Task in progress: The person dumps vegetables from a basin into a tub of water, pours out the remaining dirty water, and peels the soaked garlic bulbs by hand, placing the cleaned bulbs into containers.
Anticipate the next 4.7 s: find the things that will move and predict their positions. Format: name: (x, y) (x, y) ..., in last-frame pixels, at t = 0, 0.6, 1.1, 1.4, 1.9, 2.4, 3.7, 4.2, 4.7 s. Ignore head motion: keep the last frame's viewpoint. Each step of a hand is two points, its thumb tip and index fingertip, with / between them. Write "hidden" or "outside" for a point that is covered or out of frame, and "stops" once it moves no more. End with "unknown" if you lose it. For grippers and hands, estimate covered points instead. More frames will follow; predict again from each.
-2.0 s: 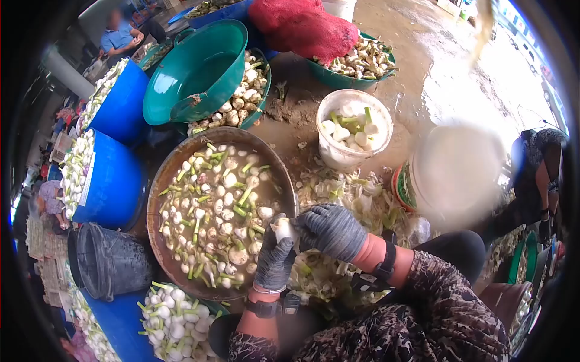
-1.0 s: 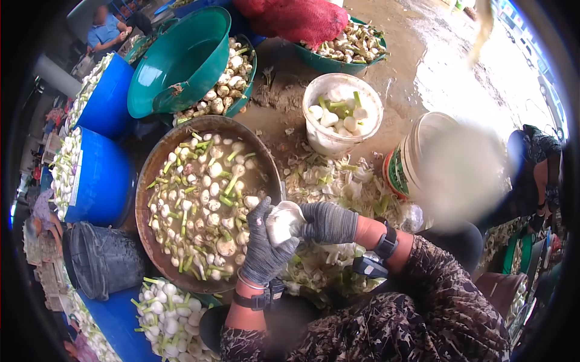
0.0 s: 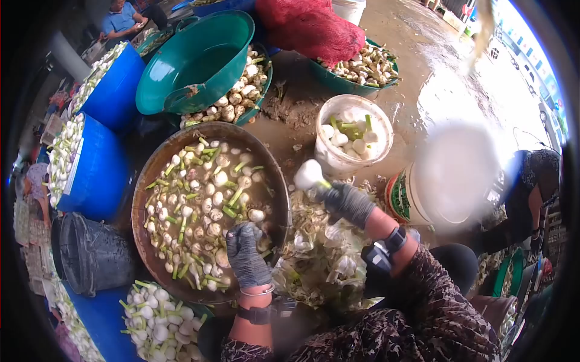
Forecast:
garlic bulb with green stem: hidden hidden (277, 226) (287, 237) (287, 243) (291, 248) (297, 264) (296, 263) (298, 252)
left hand: (247, 226)/(249, 224) (203, 221)/(206, 217) (284, 237)/(268, 216) (274, 242)/(279, 220) (293, 243)/(283, 225) (296, 254)/(285, 231) (303, 275)/(296, 240) (301, 273)/(301, 237) (305, 263)/(300, 234)
right hand: (317, 186)/(316, 198) (243, 218)/(252, 211) (274, 221)/(286, 207) (303, 232)/(304, 230) (312, 236)/(312, 229) (315, 219)/(322, 216) (305, 249)/(306, 243) (309, 254)/(312, 244) (311, 247)/(317, 239)

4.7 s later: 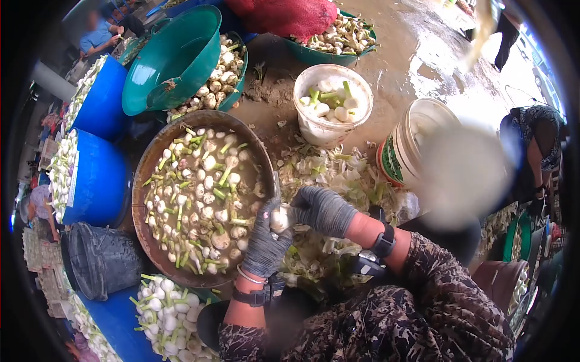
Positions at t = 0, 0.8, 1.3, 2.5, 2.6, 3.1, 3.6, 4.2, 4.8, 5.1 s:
garlic bulb with green stem: (280, 219) (280, 211) (272, 208) (287, 190) (284, 195) (279, 182) hidden hidden hidden hidden
garlic bulb with green stem: hidden hidden hidden hidden hidden hidden hidden (233, 197) (273, 218) (278, 230)
left hand: (289, 229)/(279, 200) (288, 218)/(274, 194) (255, 212)/(268, 197) (280, 203)/(267, 200) (279, 202)/(273, 203) (263, 199)/(265, 200) (251, 200)/(255, 195) (221, 201)/(234, 197) (280, 222)/(267, 210) (276, 238)/(270, 219)
right hand: (292, 212)/(298, 204) (290, 215)/(281, 195) (324, 210)/(324, 202) (293, 194)/(297, 184) (287, 205)/(292, 193) (288, 181)/(292, 174) (234, 167)/(245, 168) (239, 206)/(234, 182) (293, 211)/(296, 206) (304, 194)/(308, 190)

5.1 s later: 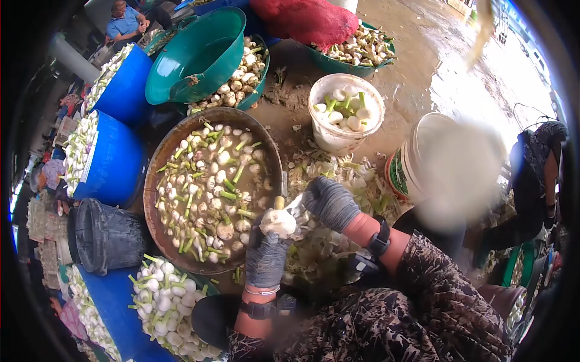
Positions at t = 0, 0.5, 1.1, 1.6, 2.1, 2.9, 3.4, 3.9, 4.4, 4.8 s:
garlic bulb with green stem: (277, 223) (278, 220) (288, 230) (287, 232) (291, 228) (311, 163) hidden hidden hidden hidden
garlic bulb with green stem: hidden hidden hidden hidden hidden hidden hidden (268, 205) (285, 212) (290, 221)
left hand: (274, 229)/(271, 212) (285, 225)/(280, 207) (298, 237)/(285, 211) (296, 247)/(281, 210) (295, 237)/(284, 211) (305, 225)/(290, 204) (247, 211)/(246, 201) (272, 214)/(260, 200) (287, 214)/(280, 204) (286, 224)/(282, 211)
right hand: (306, 194)/(311, 190) (295, 222)/(292, 212) (302, 226)/(302, 217) (304, 239)/(302, 218) (305, 216)/(309, 215) (310, 161)/(313, 151) (262, 197)/(263, 187) (261, 170)/(260, 192) (301, 210)/(305, 206) (326, 189)/(329, 185)

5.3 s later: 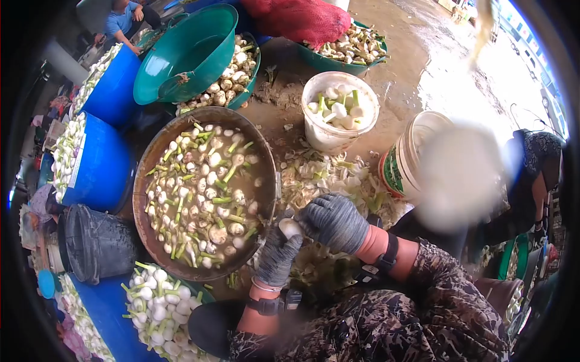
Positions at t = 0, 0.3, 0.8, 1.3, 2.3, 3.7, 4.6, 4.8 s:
garlic bulb with green stem: hidden hidden hidden hidden hidden hidden (245, 189) (263, 208)
left hand: (298, 233)/(290, 218) (303, 245)/(293, 212) (299, 243)/(285, 209) (307, 236)/(301, 214) (302, 239)/(295, 221) (236, 216)/(242, 215) (236, 219)/(231, 209) (258, 214)/(260, 203)
right hand: (306, 225)/(304, 215) (303, 224)/(307, 220) (300, 229)/(303, 225) (312, 202)/(319, 200) (308, 220)/(309, 215) (308, 227)/(304, 215) (244, 195)/(243, 181) (258, 216)/(254, 199)

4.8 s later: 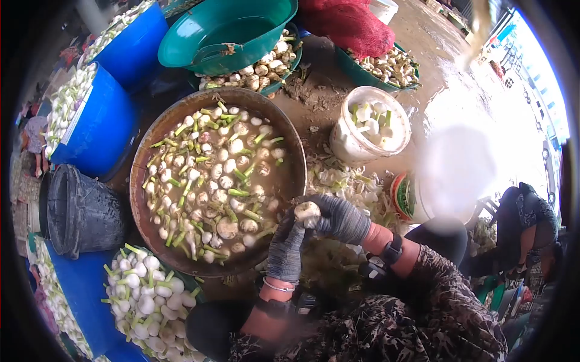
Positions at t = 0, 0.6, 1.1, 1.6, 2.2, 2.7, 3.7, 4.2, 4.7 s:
garlic bulb with green stem: (307, 214) (332, 228) (331, 239) (332, 250) (334, 241) (329, 237) (316, 250) (327, 237) (345, 241)
left hand: (301, 219)/(299, 206) (331, 235)/(322, 217) (331, 237)/(328, 217) (334, 254)/(331, 219) (335, 248)/(332, 220) (331, 240)/(323, 219) (257, 220)/(273, 238) (329, 236)/(332, 229) (336, 228)/(339, 224)
right hand: (307, 223)/(299, 203) (353, 226)/(357, 222) (368, 203)/(371, 199) (348, 246)/(350, 238) (345, 247)/(348, 237) (350, 230)/(347, 223) (338, 252)/(333, 242) (343, 244)/(345, 231) (355, 232)/(342, 228)

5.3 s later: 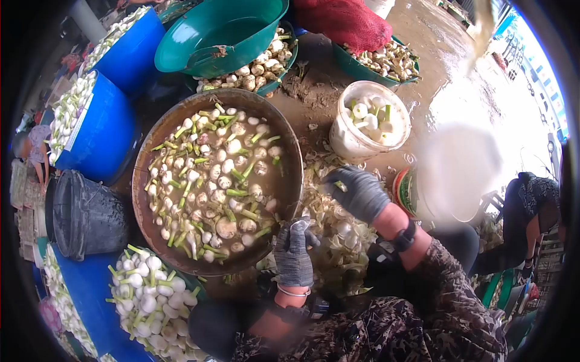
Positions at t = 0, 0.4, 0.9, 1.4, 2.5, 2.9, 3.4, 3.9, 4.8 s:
garlic bulb with green stem: hidden hidden (308, 220) (328, 222) (320, 224) (310, 223) (320, 234) (332, 248) (324, 244)
left hand: (298, 222)/(307, 218) (245, 221)/(254, 215) (305, 227)/(304, 213) (331, 231)/(316, 212) (318, 231)/(304, 218) (306, 228)/(305, 209) (325, 239)/(318, 216) (341, 255)/(336, 219) (342, 241)/(332, 214)
right hand: (329, 186)/(330, 179) (258, 211)/(267, 195) (308, 240)/(312, 196) (348, 218)/(352, 215) (339, 220)/(342, 218) (358, 195)/(364, 189) (366, 199)/(367, 187) (343, 232)/(343, 227) (339, 238)/(335, 227)

